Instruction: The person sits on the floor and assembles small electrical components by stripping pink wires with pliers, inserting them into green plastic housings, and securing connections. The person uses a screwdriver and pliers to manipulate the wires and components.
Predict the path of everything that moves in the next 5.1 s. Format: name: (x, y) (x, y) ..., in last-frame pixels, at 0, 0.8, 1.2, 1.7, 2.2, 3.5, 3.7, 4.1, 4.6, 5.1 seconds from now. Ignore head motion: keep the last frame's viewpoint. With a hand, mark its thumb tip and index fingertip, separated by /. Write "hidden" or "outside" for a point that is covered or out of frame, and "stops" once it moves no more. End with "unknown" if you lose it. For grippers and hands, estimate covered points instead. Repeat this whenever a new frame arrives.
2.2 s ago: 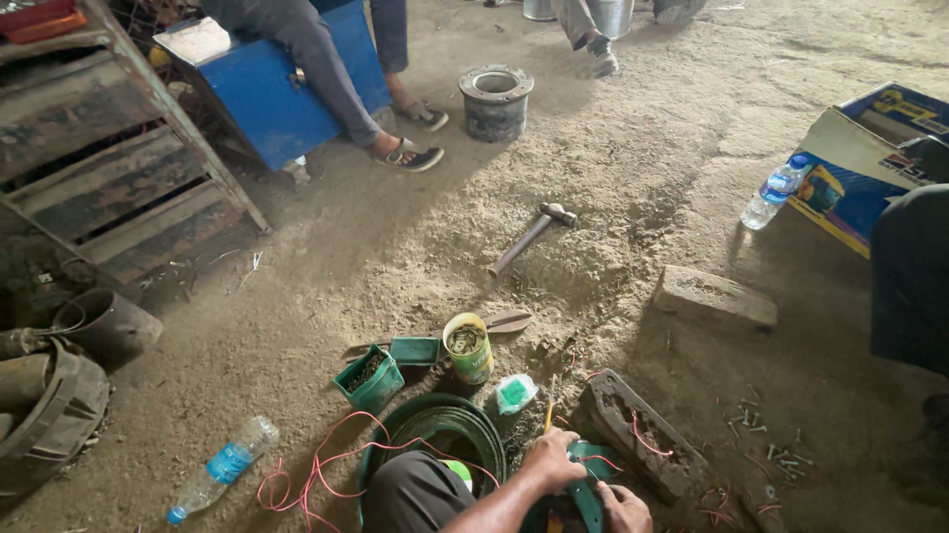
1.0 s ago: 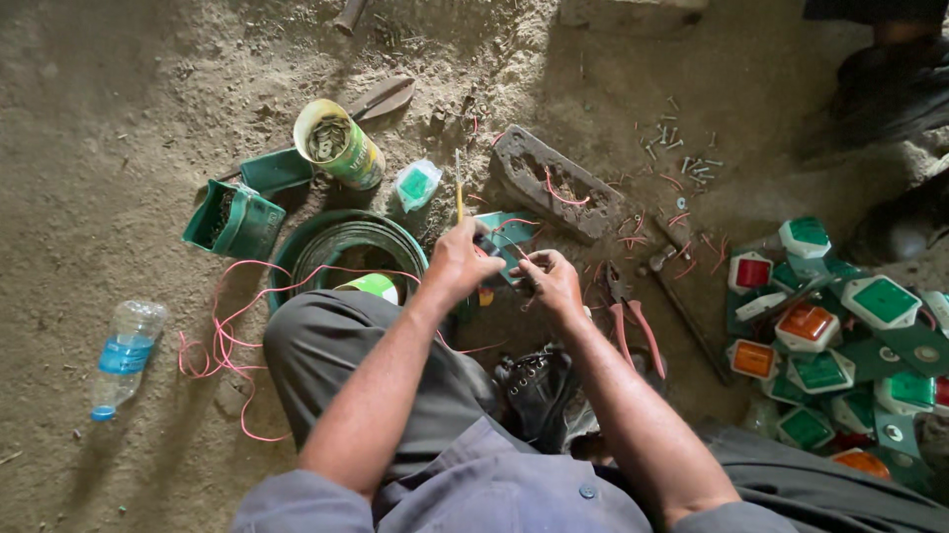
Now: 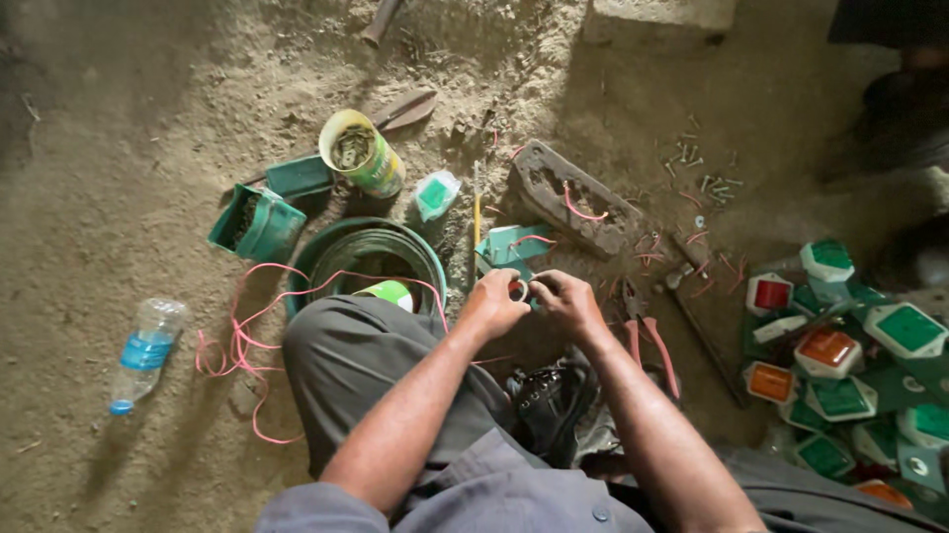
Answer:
small roll of black tape: (516, 290) (525, 292) (521, 288) (517, 287) (517, 291) (521, 280) (525, 276) (532, 266) (518, 281) (518, 265)
left hand: (526, 303)/(515, 273) (528, 300)/(521, 289) (524, 300)/(523, 290) (522, 302)/(520, 289) (527, 295)/(522, 296) (525, 285)/(515, 286) (527, 284)/(519, 289) (526, 271)/(519, 271) (518, 281)/(512, 283) (517, 267)/(522, 273)

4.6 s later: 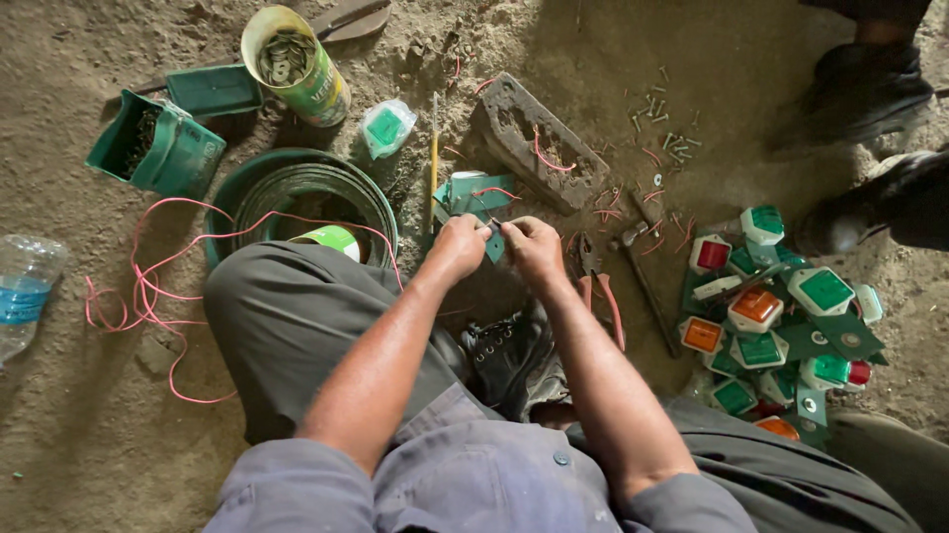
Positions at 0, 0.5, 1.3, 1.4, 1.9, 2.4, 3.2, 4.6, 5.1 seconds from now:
left hand: (488, 227)/(480, 228) (491, 212)/(495, 219) (487, 227)/(477, 226) (492, 226)/(484, 229) (494, 210)/(486, 218) (490, 219)/(490, 220) (487, 235)/(484, 241) (484, 246)/(471, 235) (487, 248)/(486, 248)
right hand: (503, 225)/(500, 233) (488, 234)/(493, 231) (502, 223)/(502, 227) (502, 222)/(504, 224) (482, 236)/(482, 237) (491, 232)/(495, 231) (513, 228)/(513, 218) (491, 231)/(489, 234) (487, 230)/(485, 236)

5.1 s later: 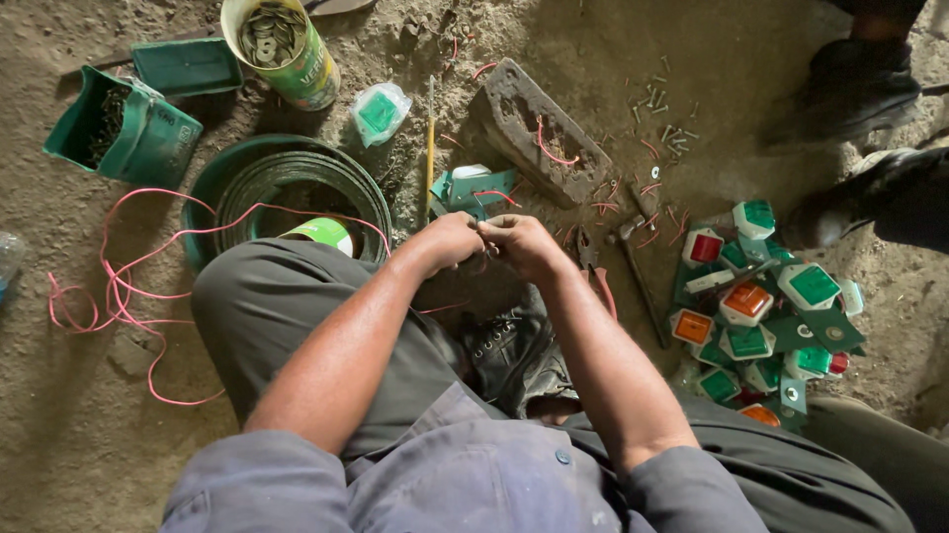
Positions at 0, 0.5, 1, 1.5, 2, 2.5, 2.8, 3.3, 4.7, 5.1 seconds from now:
green metal bracket with orange lamp: (464, 212) (464, 212) (464, 212) (464, 212) (492, 235) (500, 215) (511, 200) (519, 203) (485, 194) (485, 194)
green metal bracket with white lamp: (479, 187) (479, 187) (492, 183) (527, 239) (530, 255) stops
short pink wire piece: (549, 154) (549, 154) (549, 154) (549, 154) (553, 149) (530, 168) (526, 169) (512, 175) (485, 236) (481, 244)
left hand: (482, 242)/(481, 242) (509, 235)/(503, 240) (481, 190)/(455, 174) (512, 233)/(488, 231) (469, 198)/(469, 193) (491, 195)/(485, 191) (497, 205)/(494, 189) (498, 177)/(502, 169) (489, 220)/(495, 212) (493, 219)/(499, 212)
right hand: (482, 223)/(480, 230) (500, 211)/(498, 221) (506, 217)/(514, 218) (565, 227)/(553, 200) (573, 178)/(579, 164) (530, 194)/(529, 195) (519, 199)/(521, 196) (527, 180)/(529, 164) (502, 211)/(504, 211) (507, 212)/(508, 207)

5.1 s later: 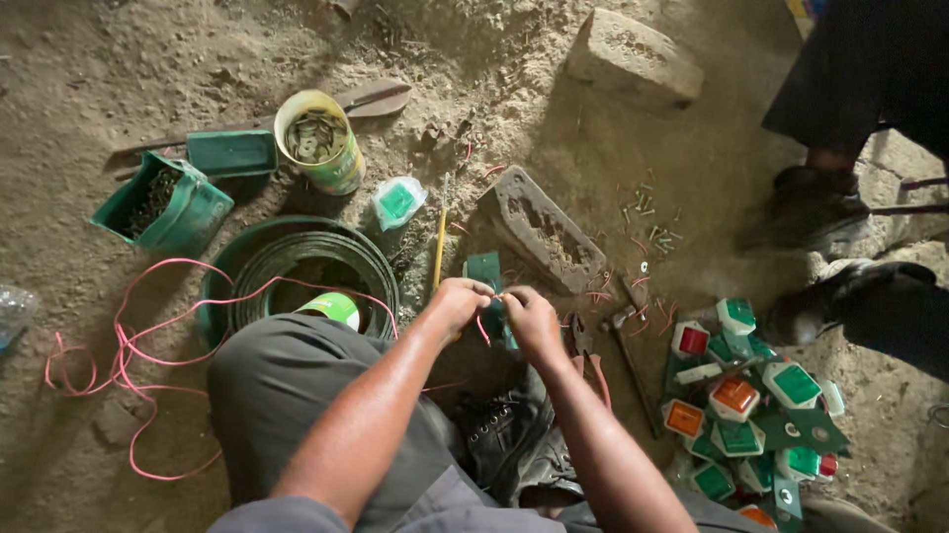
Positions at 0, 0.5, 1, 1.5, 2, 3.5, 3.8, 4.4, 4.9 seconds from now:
short pink wire piece: (480, 324) (483, 317) (482, 315) (476, 317) (477, 319) (478, 316) (479, 317) (485, 310) (490, 304)
left hand: (489, 299)/(495, 292) (492, 293)/(496, 290) (491, 292)/(497, 292) (489, 289)/(492, 289) (491, 291)/(497, 287) (484, 294)/(493, 288) (489, 295)/(496, 290) (495, 302)/(497, 281) (485, 283)/(467, 271)

